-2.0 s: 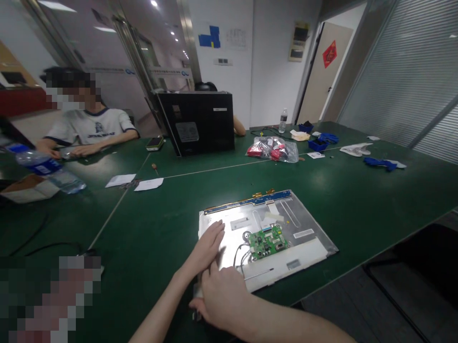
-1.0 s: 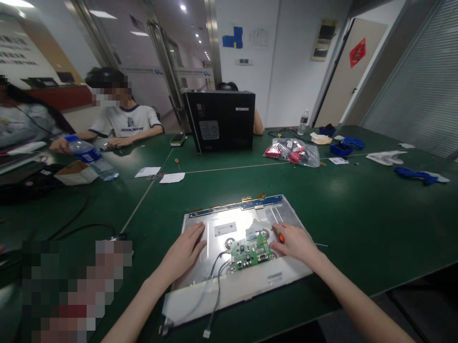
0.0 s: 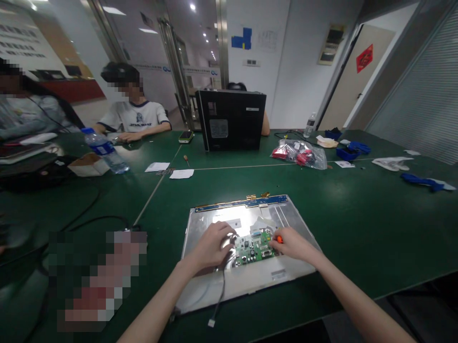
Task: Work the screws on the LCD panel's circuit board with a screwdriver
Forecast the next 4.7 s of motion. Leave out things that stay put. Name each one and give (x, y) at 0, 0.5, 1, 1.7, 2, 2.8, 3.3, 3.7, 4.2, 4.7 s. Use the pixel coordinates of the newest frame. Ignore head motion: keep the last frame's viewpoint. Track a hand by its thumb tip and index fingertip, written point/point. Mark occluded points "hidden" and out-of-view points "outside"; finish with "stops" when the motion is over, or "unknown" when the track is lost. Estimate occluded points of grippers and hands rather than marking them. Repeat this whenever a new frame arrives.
orange and black screwdriver: (281, 239) (282, 236) (291, 229) (290, 229) (282, 224) (256, 219) (246, 221) (242, 219) (255, 215) (287, 234)
left hand: (232, 244)/(236, 240) (220, 247)/(225, 240) (230, 249)/(232, 250) (230, 249)/(231, 253) (230, 249)/(231, 253) (230, 253)/(232, 255) (234, 253)/(236, 256) (232, 252)/(235, 257) (229, 250)/(232, 255) (230, 221)/(232, 224)
right hand: (269, 242)/(274, 249) (270, 241)/(277, 250) (281, 236)/(282, 234) (288, 234)/(286, 238) (278, 228)/(274, 226) (253, 222)/(251, 224) (244, 225)/(241, 226) (239, 223)/(237, 223) (251, 221)/(248, 218) (278, 236)/(275, 233)

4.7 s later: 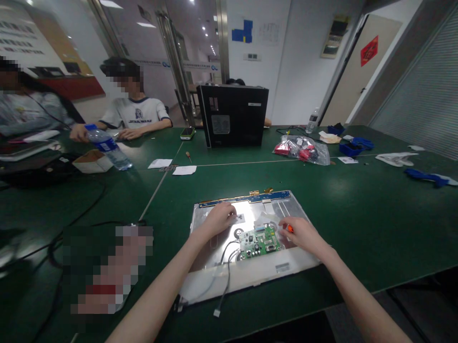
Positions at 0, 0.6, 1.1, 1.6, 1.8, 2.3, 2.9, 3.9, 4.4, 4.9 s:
orange and black screwdriver: (290, 229) (282, 229) (282, 221) (282, 224) (281, 229) (281, 231) (302, 244) (302, 206) (293, 210) (290, 212)
left hand: (233, 217)/(235, 220) (232, 243)/(234, 239) (236, 237)/(234, 240) (237, 239)/(238, 243) (236, 241)/(237, 244) (237, 245)/(238, 242) (243, 254)/(242, 230) (238, 211)/(239, 208) (238, 218)/(239, 220) (238, 227)/(241, 229)
right hand: (281, 231)/(278, 228) (272, 233)/(278, 243) (268, 226)/(280, 234) (272, 231)/(277, 237) (272, 234)/(277, 241) (270, 234)/(278, 242) (292, 238)/(288, 228) (303, 190)/(289, 189) (292, 195)/(285, 200) (289, 197)/(283, 203)

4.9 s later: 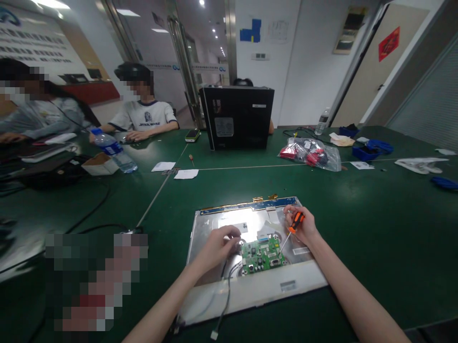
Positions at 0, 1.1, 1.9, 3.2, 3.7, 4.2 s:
orange and black screwdriver: (294, 225) (283, 217) (254, 218) (251, 221) (247, 225) (249, 229)
left hand: (236, 239)/(240, 242) (243, 245)/(246, 249) (242, 247)/(246, 248) (242, 245)/(244, 248) (242, 245)/(244, 247) (242, 245)/(245, 245)
right hand: (294, 208)/(287, 214) (288, 197)/(282, 206) (243, 205)/(249, 214) (235, 219)/(243, 222) (228, 230)/(238, 226) (230, 233)/(248, 235)

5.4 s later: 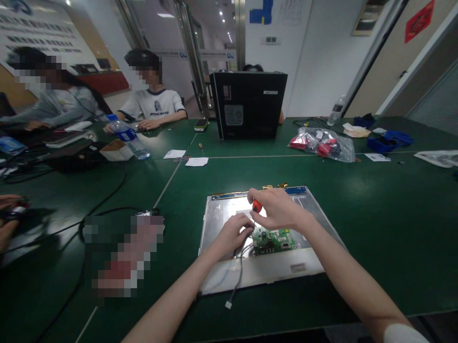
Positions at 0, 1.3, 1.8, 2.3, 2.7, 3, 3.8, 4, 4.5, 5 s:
right hand: (252, 213)/(253, 207) (255, 213)/(251, 208) (254, 215)/(251, 209) (254, 213)/(247, 203) (252, 211)/(249, 202) (255, 210)/(248, 202) (256, 213)/(249, 206) (248, 212)/(249, 204) (250, 212)/(246, 203) (250, 212)/(245, 200)

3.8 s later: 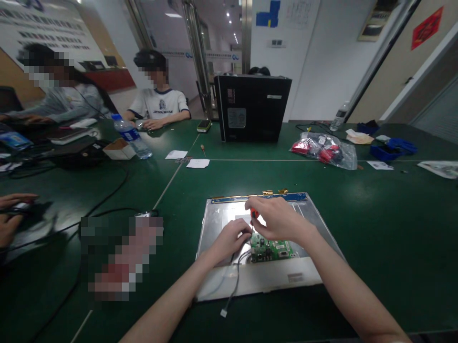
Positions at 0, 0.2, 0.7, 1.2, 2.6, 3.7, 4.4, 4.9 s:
left hand: (250, 235)/(252, 234) (250, 234)/(253, 235) (249, 234)/(252, 234) (249, 233)/(251, 234) (248, 233)/(249, 235) (247, 234)/(250, 236) (244, 217)/(247, 220) (243, 213)/(246, 214)

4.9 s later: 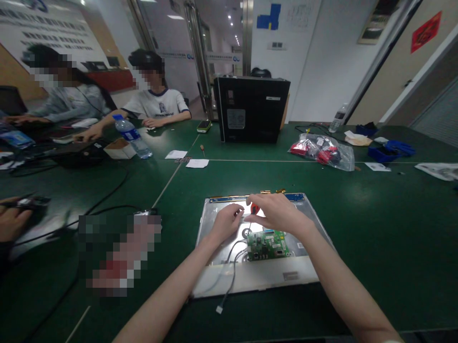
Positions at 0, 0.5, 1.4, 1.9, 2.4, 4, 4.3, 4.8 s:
left hand: (241, 213)/(244, 214) (250, 217)/(253, 220) (242, 221)/(242, 223) (242, 222)/(243, 223) (244, 224)/(243, 224) (247, 234)/(250, 234) stops

